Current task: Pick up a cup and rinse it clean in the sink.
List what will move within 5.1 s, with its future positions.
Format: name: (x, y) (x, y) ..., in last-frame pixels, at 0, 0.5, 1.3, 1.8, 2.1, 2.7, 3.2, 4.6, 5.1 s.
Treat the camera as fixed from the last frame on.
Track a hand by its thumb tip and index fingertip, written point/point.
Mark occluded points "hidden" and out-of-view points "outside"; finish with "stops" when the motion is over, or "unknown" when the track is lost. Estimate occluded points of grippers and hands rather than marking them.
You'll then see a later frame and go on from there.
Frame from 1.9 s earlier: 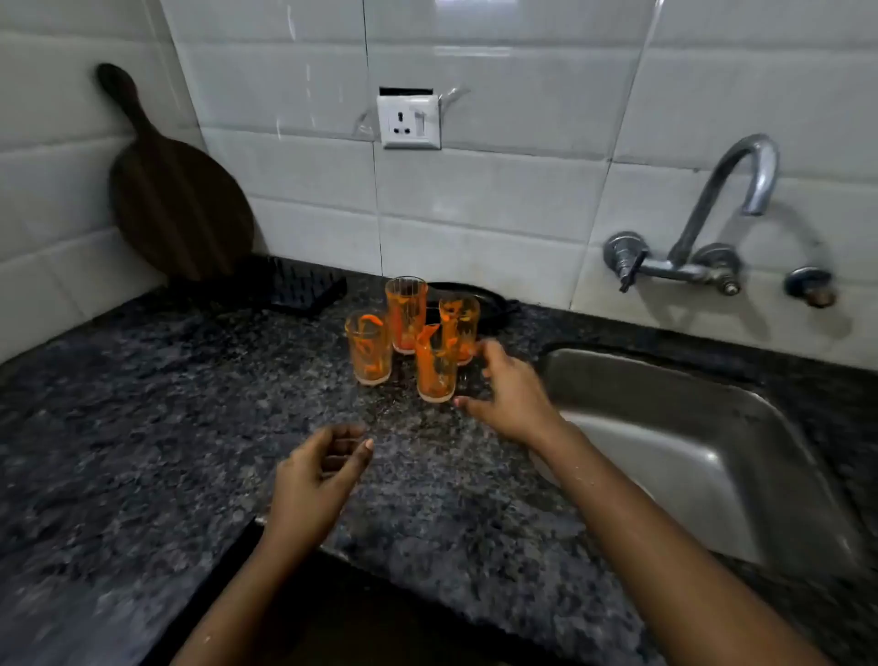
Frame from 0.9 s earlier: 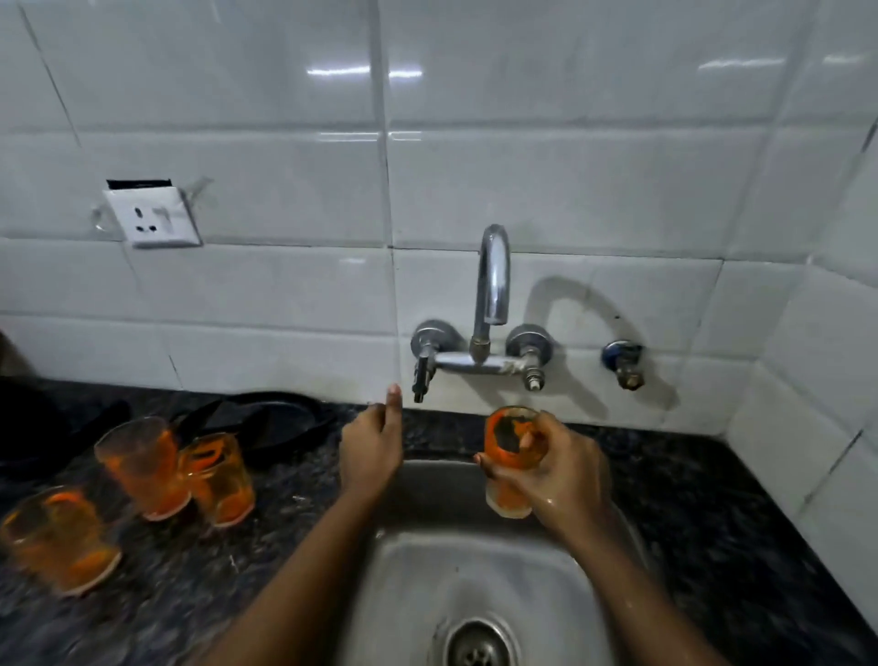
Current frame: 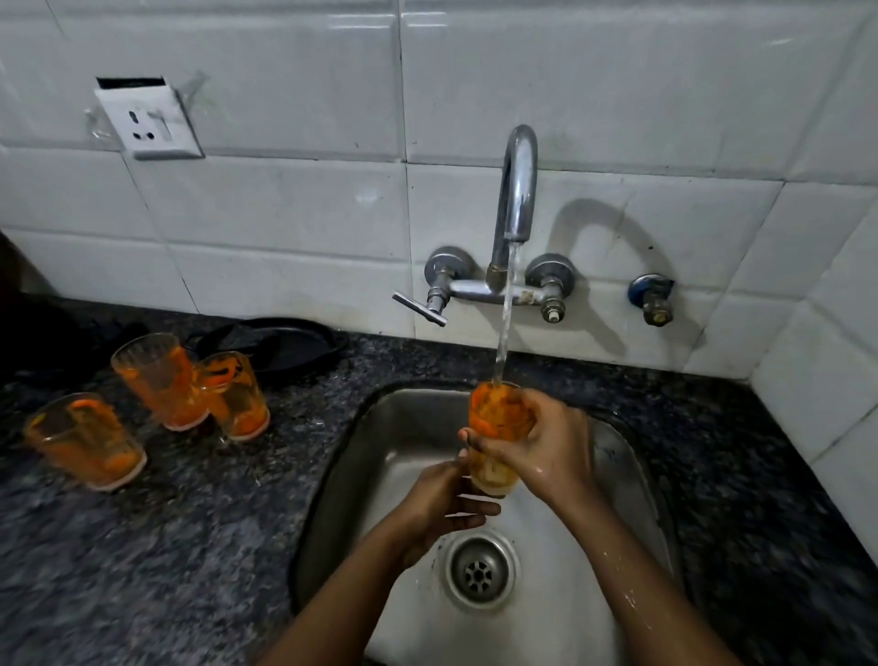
small clear drinking glass: (497, 437) (512, 408) (499, 401) (509, 419) (505, 410) (504, 381) (494, 402) (516, 368) (502, 388)
left hand: (469, 448)/(496, 471) (430, 436)/(454, 391) (500, 382)/(518, 387) (491, 347)/(490, 376) (508, 349)/(499, 374) (494, 394)/(541, 384) (474, 363)/(507, 387) (496, 393)/(536, 380) (498, 311)/(490, 347)
right hand: (462, 433)/(494, 392) (493, 451)/(509, 383) (490, 412)/(513, 348) (491, 444)/(500, 408) (480, 430)/(505, 407) (504, 402)/(506, 344) (521, 388)/(526, 358) (513, 399)/(517, 337) (488, 424)/(517, 338)

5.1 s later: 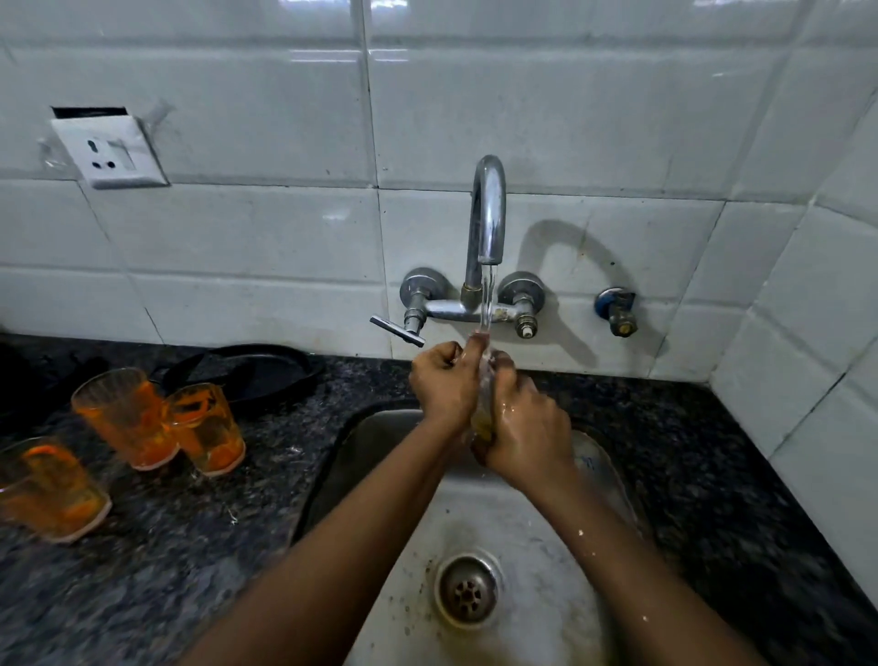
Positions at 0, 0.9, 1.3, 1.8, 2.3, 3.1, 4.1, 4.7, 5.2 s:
small clear drinking glass: (483, 405) (497, 407) (494, 410) (486, 423) (496, 415) (475, 431) (481, 399) (477, 422) (467, 488)
left hand: (475, 330)/(470, 365) (491, 344)/(483, 367) (494, 342)/(479, 368) (494, 360)/(483, 385) (512, 336)/(507, 379) (465, 356)/(472, 390) (429, 333)/(397, 349) (409, 389)/(436, 405) (454, 499)/(465, 496)
right hand: (471, 441)/(494, 356) (473, 429)/(492, 398) (463, 437)/(473, 411) (473, 459)/(499, 416) (466, 441)/(507, 395) (475, 435)/(483, 369) (458, 449)/(474, 385) (495, 456)/(484, 392) (426, 496)/(428, 414)

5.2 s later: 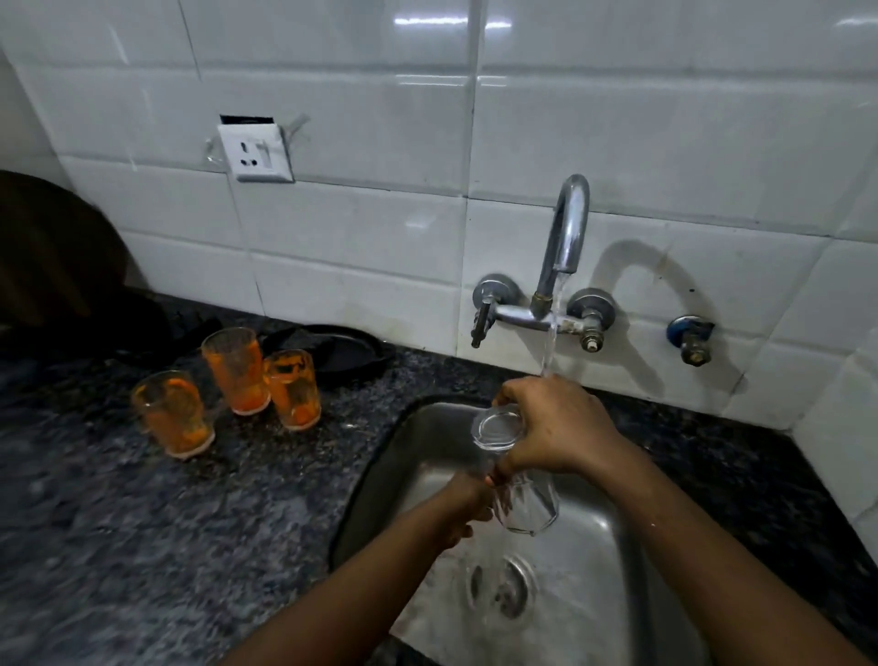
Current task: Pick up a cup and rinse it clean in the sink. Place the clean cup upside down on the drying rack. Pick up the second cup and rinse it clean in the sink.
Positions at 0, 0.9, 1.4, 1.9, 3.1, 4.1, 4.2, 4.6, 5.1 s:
small clear drinking glass: (514, 470) (98, 292) (131, 295) (132, 304) (150, 297) stops
clear drinking glass: (174, 415) (174, 415) (174, 415) (174, 415) (174, 415) (445, 427) (498, 432) (551, 401) (534, 392)
left hand: (498, 488)/(509, 487) (5, 411)/outside (8, 403)/(12, 410) (11, 407)/(16, 423) (5, 411)/(6, 416) (368, 451)/(339, 484) (429, 419)/(409, 451) (492, 290)/(472, 332) (466, 318)/(486, 353)
right hand: (477, 470)/(487, 401) (91, 303)/(58, 253) (122, 295)/(113, 265) (98, 294)/(120, 273) (54, 340)/(79, 322) (409, 402)/(477, 434) (460, 401)/(511, 419) (516, 375)/(545, 352) (504, 362)/(533, 347)

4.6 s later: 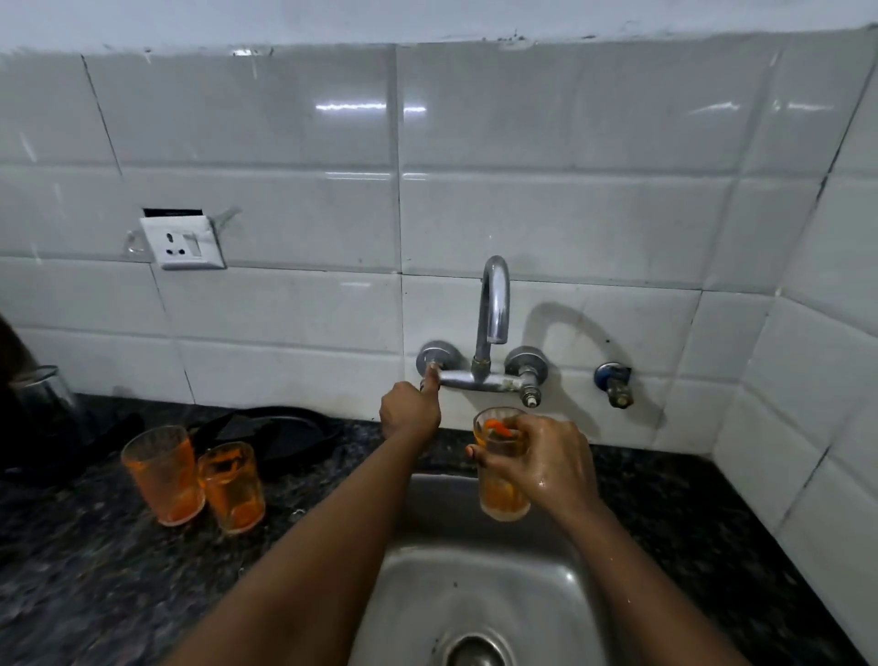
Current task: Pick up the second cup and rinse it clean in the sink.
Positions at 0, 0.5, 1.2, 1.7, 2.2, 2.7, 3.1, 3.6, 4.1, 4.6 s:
clear drinking glass: (502, 464) (485, 457) (495, 450) (501, 431) (492, 457) (523, 437) (516, 446) (505, 439) (493, 450) (499, 439)
chrome tap lever handle: (431, 376) (413, 397) stops
left hand: (435, 361)/(420, 402) (412, 390)/(435, 423) (449, 464)/(462, 453) (490, 446)/(521, 432) (472, 434)/(495, 451) (511, 421)/(532, 440) (489, 467)/(520, 464) (503, 396)/(512, 430) (491, 396)/(491, 421) (514, 397)/(517, 436)
right hand: (466, 446)/(490, 418) (453, 435)/(479, 414) (465, 472)/(494, 416) (485, 457)/(485, 389) (505, 455)/(494, 408) (505, 472)/(512, 409) (499, 468)/(500, 401) (483, 466)/(513, 403) (476, 499)/(500, 431) (500, 478)/(518, 421)

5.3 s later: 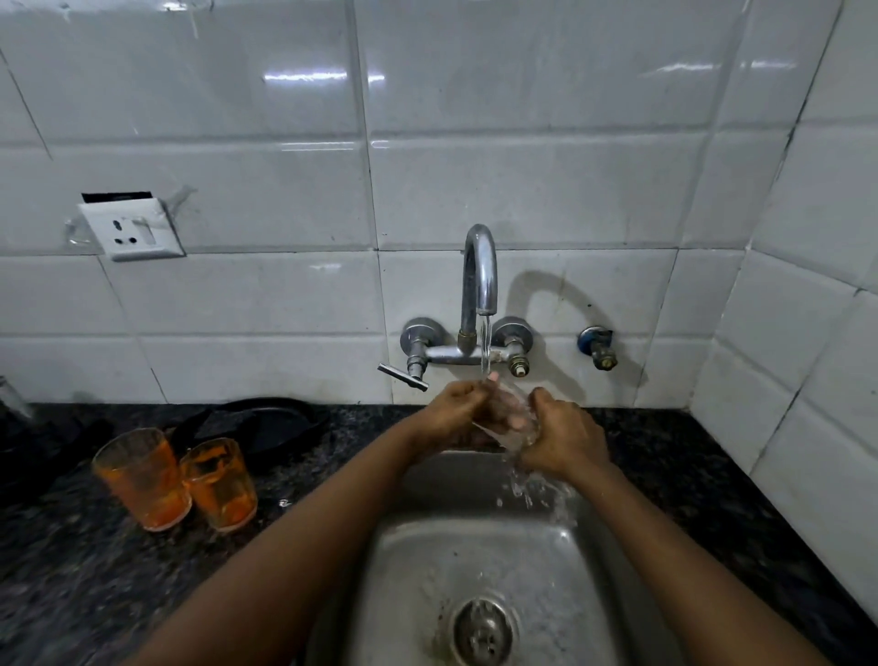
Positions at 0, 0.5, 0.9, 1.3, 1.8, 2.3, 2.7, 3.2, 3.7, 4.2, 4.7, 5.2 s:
clear drinking glass: (505, 416) (492, 425) (503, 437) (501, 425) (495, 425) (488, 423) (489, 415) (463, 425) (492, 418) (499, 422) (493, 406) (485, 404)
left hand: (501, 382)/(514, 409) (482, 370)/(475, 395) (508, 377)/(493, 402) (503, 362)/(492, 392) (483, 359)/(485, 382) (448, 375)/(475, 381) (454, 398)/(487, 415) (463, 417)/(441, 377) (451, 372)/(484, 404) (485, 370)/(493, 374) (472, 359)/(486, 364) (415, 382)/(400, 366)
right hand: (511, 451)/(529, 409) (475, 455)/(485, 436) (480, 457)/(487, 436) (484, 455)/(492, 436) (479, 456)/(473, 449) (495, 454)/(497, 393) (484, 393)/(502, 359) (468, 391)/(448, 418) (481, 440)/(512, 398) (500, 426)/(501, 416) (468, 456)/(499, 414) (461, 445)/(483, 393)

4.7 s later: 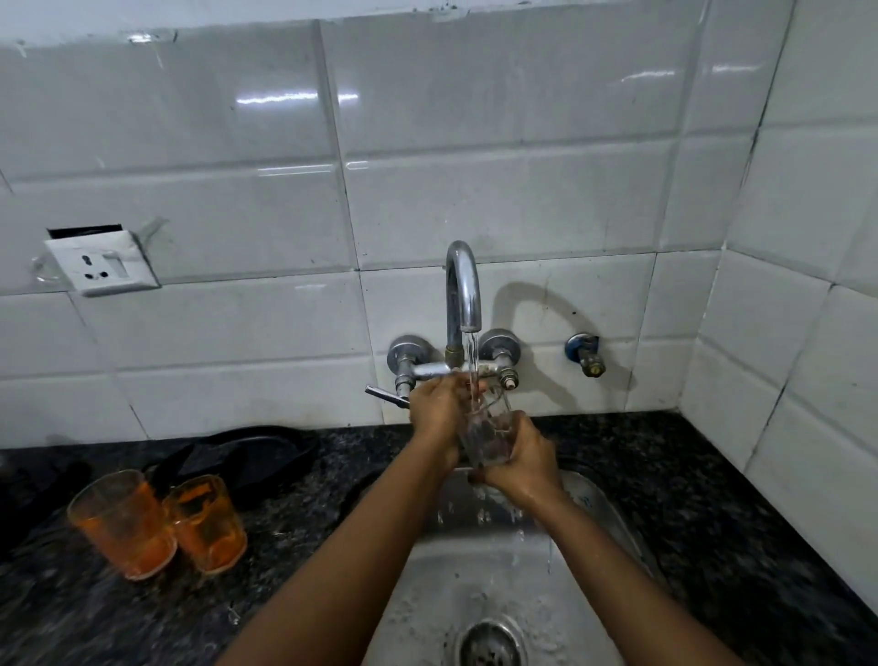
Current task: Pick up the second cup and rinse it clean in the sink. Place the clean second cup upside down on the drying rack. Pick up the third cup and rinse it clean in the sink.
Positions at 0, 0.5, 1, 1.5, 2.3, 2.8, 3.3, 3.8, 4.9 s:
clear drinking glass: (484, 423) (478, 424) (473, 479) (440, 514) (3, 458) outside outside outside outside
small clear drinking glass: (207, 523) (207, 523) (207, 523) (207, 523) (207, 523) (209, 523) (210, 522) (212, 522) (501, 480)
chrome tap lever handle: (390, 398) (402, 387) (402, 394) (402, 394) hidden hidden hidden hidden (409, 394)
left hand: (460, 376)/(475, 380) (404, 402)/(388, 386) (451, 505)/(467, 520) (411, 586)/(412, 583) outside outside outside outside (415, 407)/(403, 460)
right hand: (462, 476)/(491, 430) (454, 465)/(473, 409) (489, 494)/(469, 439) (414, 543)/(420, 462) outside outside outside (120, 540)/(181, 473) (470, 478)/(490, 454)

